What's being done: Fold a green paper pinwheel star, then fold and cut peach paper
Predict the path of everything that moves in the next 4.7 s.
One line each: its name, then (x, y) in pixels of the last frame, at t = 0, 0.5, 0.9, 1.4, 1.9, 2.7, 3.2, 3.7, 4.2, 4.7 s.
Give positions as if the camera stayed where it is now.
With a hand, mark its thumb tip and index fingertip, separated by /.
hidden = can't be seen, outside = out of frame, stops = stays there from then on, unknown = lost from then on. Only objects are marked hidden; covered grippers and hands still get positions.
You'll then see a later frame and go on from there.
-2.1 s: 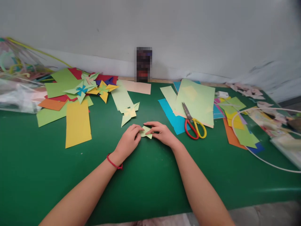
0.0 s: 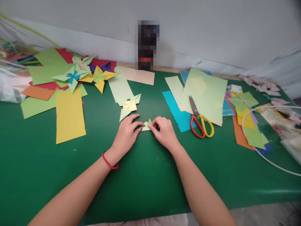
left hand: (141, 128)/(144, 126) (137, 126)/(140, 125) (139, 130)/(137, 132) (136, 130)/(136, 132) (156, 150)/(149, 132) (156, 151)/(149, 133) (156, 150)/(149, 133) (156, 150)/(150, 133) (156, 150)/(149, 132) (155, 147)/(149, 131)
right hand: (149, 126)/(153, 128) (149, 125)/(153, 128) (149, 126)/(153, 128) (148, 126)/(153, 128) (149, 125)/(153, 128) (149, 126)/(153, 128) (149, 125)/(153, 127) (149, 125)/(152, 127) (149, 125)/(152, 126) (149, 126)/(148, 117)

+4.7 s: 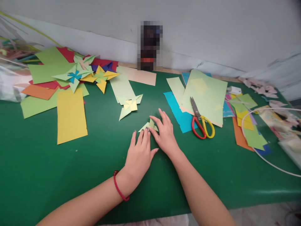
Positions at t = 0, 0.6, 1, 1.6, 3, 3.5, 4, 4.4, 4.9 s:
small folded light green paper blade: (149, 126) (149, 126) (149, 126) (150, 126) (151, 124) (150, 122) (148, 125) (149, 131) (157, 118)
left hand: (157, 148)/(152, 132) (157, 148)/(152, 132) (157, 147)/(153, 131) (157, 148)/(151, 131) (147, 135)/(148, 129) (143, 127)/(144, 126) (144, 128)/(145, 126) (136, 122)/(136, 116) (127, 114)/(124, 115)
right hand: (151, 127)/(151, 117) (153, 127)/(153, 115) (151, 125)/(155, 112) (149, 126)/(159, 110) (165, 115)/(159, 115) (166, 114)/(160, 114) (148, 130)/(147, 124) (149, 129)/(149, 129) (158, 121)/(157, 118)

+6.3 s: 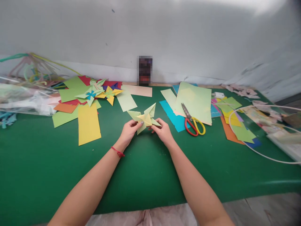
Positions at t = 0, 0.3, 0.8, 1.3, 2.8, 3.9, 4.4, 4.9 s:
small folded light green paper blade: (155, 123) (153, 123) (157, 124) (160, 118) (153, 125) (153, 126) stops
right hand: (150, 125)/(152, 125) (156, 122)/(152, 116) (156, 122)/(156, 121) (156, 120)/(159, 122) (152, 123)/(154, 126) stops

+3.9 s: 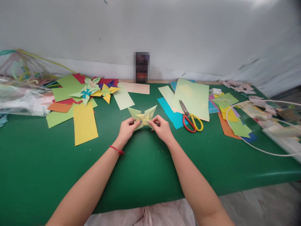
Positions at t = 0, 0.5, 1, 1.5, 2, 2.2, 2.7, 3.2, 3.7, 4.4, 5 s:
small folded light green paper blade: (151, 124) (152, 125) (152, 126) (151, 126) (152, 127) (153, 125) (152, 126) (151, 127) (151, 127) (153, 118) (144, 122)
light green pinwheel star with yellow center: (143, 117) (144, 117) (143, 118) (143, 118) (145, 118) (147, 115) (147, 116) (146, 116) (146, 116) (148, 112) (136, 119)
left hand: (143, 121)/(142, 120) (143, 121)/(142, 121) (142, 121)/(142, 120) (143, 121)/(142, 120) (143, 122)/(142, 119) (141, 120)/(140, 117) (141, 120)/(139, 122) (140, 119)/(140, 120) (141, 120)/(140, 121) (127, 113)/(132, 111) (136, 117)/(137, 114)
right hand: (149, 122)/(153, 125) (150, 123)/(154, 125) (151, 123)/(154, 124) (149, 123)/(154, 125) (149, 123)/(151, 123) (151, 120)/(153, 121) (151, 121)/(153, 122) (150, 121)/(152, 124) (150, 121)/(151, 124) (152, 119)/(154, 118) (152, 125)/(144, 124)

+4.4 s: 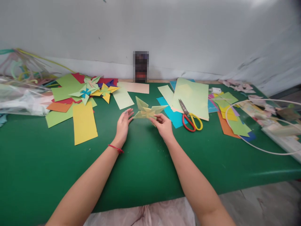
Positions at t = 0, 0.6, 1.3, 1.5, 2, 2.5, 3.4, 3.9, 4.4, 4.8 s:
small folded light green paper blade: (153, 117) (144, 121) (144, 126) (144, 126) (144, 125) stops
light green pinwheel star with yellow center: (148, 111) (135, 118) (137, 121) (138, 121) (137, 120) (138, 120) (139, 120) stops
left hand: (127, 112)/(132, 110) (135, 117)/(136, 114) (140, 119)/(139, 118) (141, 120)/(139, 119) (139, 119)/(138, 117) (140, 119)/(139, 119) stops
right hand: (151, 119)/(153, 118) (152, 124)/(144, 124) (146, 129)/(146, 130) (146, 127)/(147, 128) (146, 128)/(146, 129) (145, 124)/(147, 125) (146, 123)/(144, 123) (145, 123)/(145, 124) (145, 123)/(146, 123) (145, 123)/(148, 122)

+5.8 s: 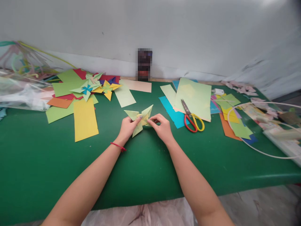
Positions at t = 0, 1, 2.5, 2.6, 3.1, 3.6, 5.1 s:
light green pinwheel star with yellow center: (142, 119) (141, 118) (152, 108) (150, 109) (145, 111) (145, 111) (143, 115)
left hand: (142, 116)/(142, 117) (141, 116)/(140, 115) (150, 123)/(148, 114) (148, 122)/(146, 114) (145, 120)/(145, 116) (145, 119)/(145, 115) (141, 116)/(140, 115)
right hand: (149, 120)/(149, 121) (148, 121)/(149, 122) (154, 115)/(155, 116) (152, 116)/(153, 117) (149, 118)/(150, 119) stops

